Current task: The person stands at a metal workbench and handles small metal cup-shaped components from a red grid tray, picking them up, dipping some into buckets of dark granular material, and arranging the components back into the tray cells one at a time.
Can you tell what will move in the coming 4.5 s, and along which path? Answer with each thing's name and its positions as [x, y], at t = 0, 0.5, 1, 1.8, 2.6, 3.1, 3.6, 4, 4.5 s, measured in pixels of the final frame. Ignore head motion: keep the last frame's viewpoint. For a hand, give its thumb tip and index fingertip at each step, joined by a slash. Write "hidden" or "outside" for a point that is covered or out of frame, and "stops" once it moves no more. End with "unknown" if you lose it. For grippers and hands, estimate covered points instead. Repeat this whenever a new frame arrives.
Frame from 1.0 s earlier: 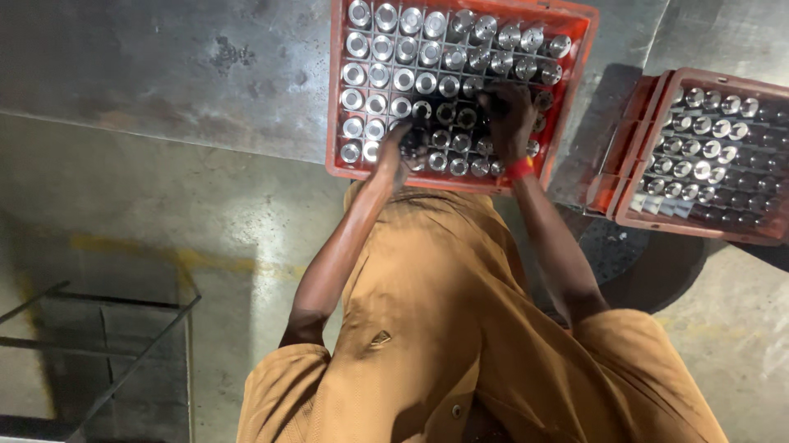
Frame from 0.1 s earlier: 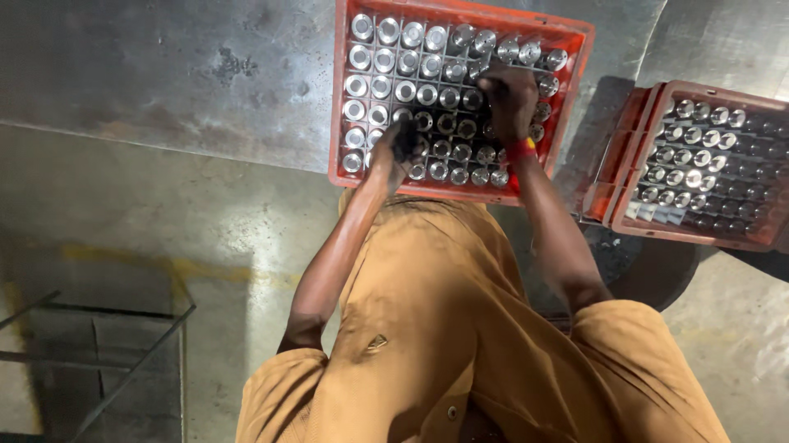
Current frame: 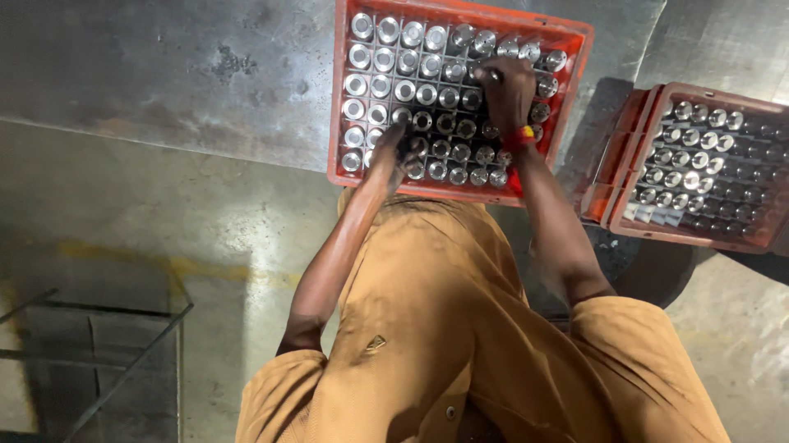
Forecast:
handful of small dark caps: [408, 150] [427, 137] [412, 155] [423, 163] [438, 166] [440, 166] [435, 163] [432, 160] [446, 149]
left hand: [402, 119]/[411, 129] [432, 118]/[441, 131] [409, 134]/[417, 134] [417, 143]/[428, 143] [435, 144]/[454, 150] [447, 146]/[457, 140] [442, 146]/[448, 147] [437, 137]/[447, 139] [455, 132]/[456, 124]
right hand: [473, 61]/[481, 63] [435, 132]/[434, 128] [472, 20]/[481, 14] [465, 182]/[465, 177] [488, 174]/[491, 168] [480, 172]/[478, 162] [476, 154]/[477, 144] [461, 147]/[468, 143] [460, 151]/[458, 138]

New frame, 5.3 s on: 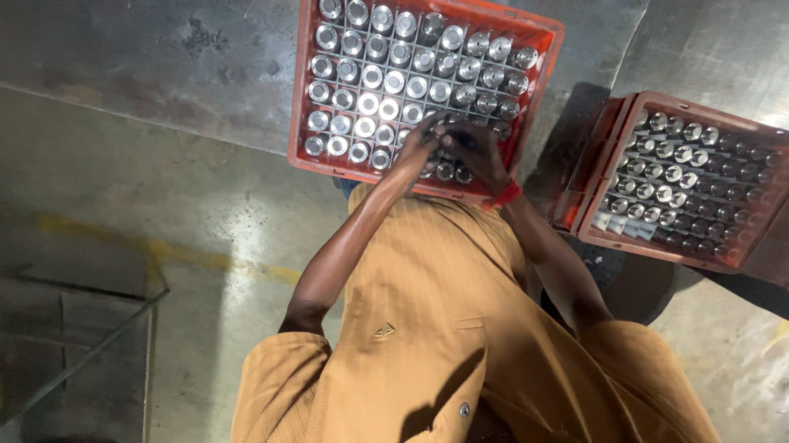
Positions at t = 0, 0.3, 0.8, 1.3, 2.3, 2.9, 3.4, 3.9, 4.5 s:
handful of small dark caps: [434, 139] [418, 142] [427, 125] hidden hidden hidden hidden hidden hidden
handful of small dark caps: hidden hidden hidden hidden hidden hidden hidden outside [426, 131]
left hand: [441, 128]/[446, 110] [423, 120]/[426, 112] [435, 114]/[438, 97] [374, 86]/[423, 77] [353, 111]/[402, 96] [302, 154]/[344, 139] [289, 148]/[330, 136] [297, 138]/[337, 126] [417, 103]/[441, 102]
right hand: [445, 137]/[441, 127] [466, 96]/[468, 94] [438, 122]/[434, 113] [464, 59]/[471, 53] [475, 37]/[481, 32] outside outside outside [431, 98]/[427, 96]

